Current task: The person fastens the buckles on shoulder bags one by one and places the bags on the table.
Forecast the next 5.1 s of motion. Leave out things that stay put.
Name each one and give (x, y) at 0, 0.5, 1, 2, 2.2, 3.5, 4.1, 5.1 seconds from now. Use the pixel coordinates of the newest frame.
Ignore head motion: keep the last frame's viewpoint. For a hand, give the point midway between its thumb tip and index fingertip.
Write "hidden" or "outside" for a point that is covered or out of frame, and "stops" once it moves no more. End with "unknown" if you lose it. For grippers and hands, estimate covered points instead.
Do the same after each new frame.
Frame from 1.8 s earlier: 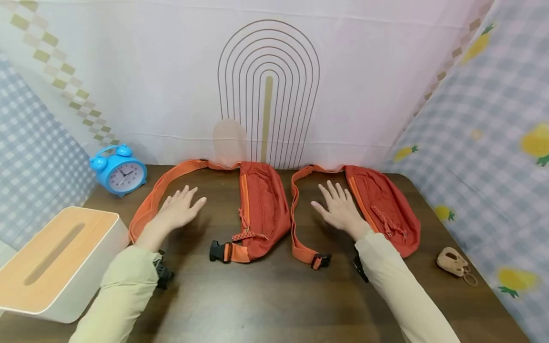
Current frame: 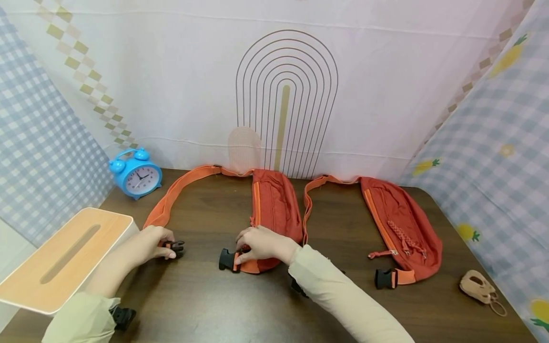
left hand: (176, 253) (197, 239) (214, 234) (220, 232) unknown
right hand: (238, 258) (236, 259) (238, 248) (240, 239) stops

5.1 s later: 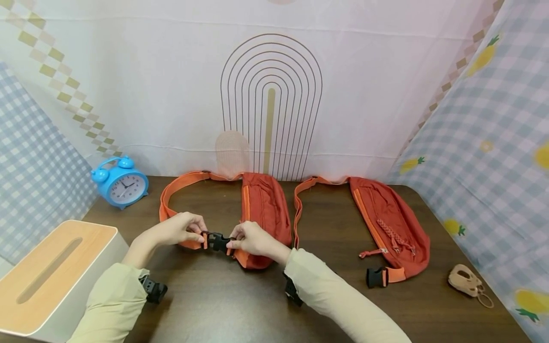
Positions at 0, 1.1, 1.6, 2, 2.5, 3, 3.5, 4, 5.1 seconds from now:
right hand: (230, 245) (229, 244) (230, 242) (229, 240) (228, 237) (228, 236) (228, 236) (227, 236) (243, 225)

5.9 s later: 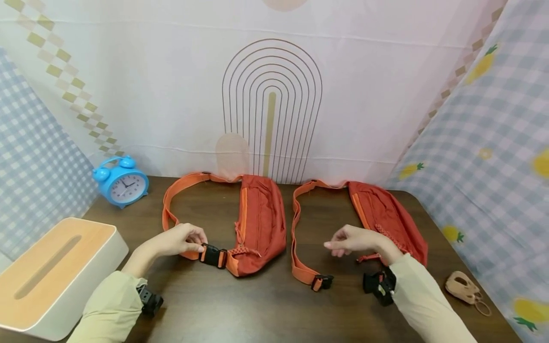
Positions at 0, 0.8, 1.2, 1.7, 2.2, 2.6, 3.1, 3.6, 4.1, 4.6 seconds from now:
left hand: (208, 247) (206, 251) (218, 247) (306, 259) (321, 280) (327, 277) (335, 273) stops
right hand: (330, 248) (378, 280) (377, 277) (372, 274) (364, 271) (364, 271) (362, 271) (361, 271) stops

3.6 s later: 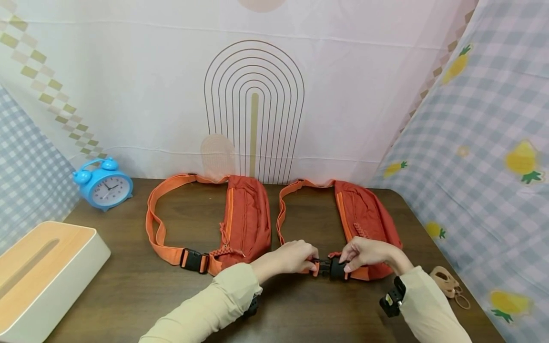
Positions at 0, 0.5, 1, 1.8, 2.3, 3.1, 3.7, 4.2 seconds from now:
right hand: (344, 269) (343, 269) (340, 268) (337, 266) (335, 265) (332, 264) (330, 262) (329, 269)

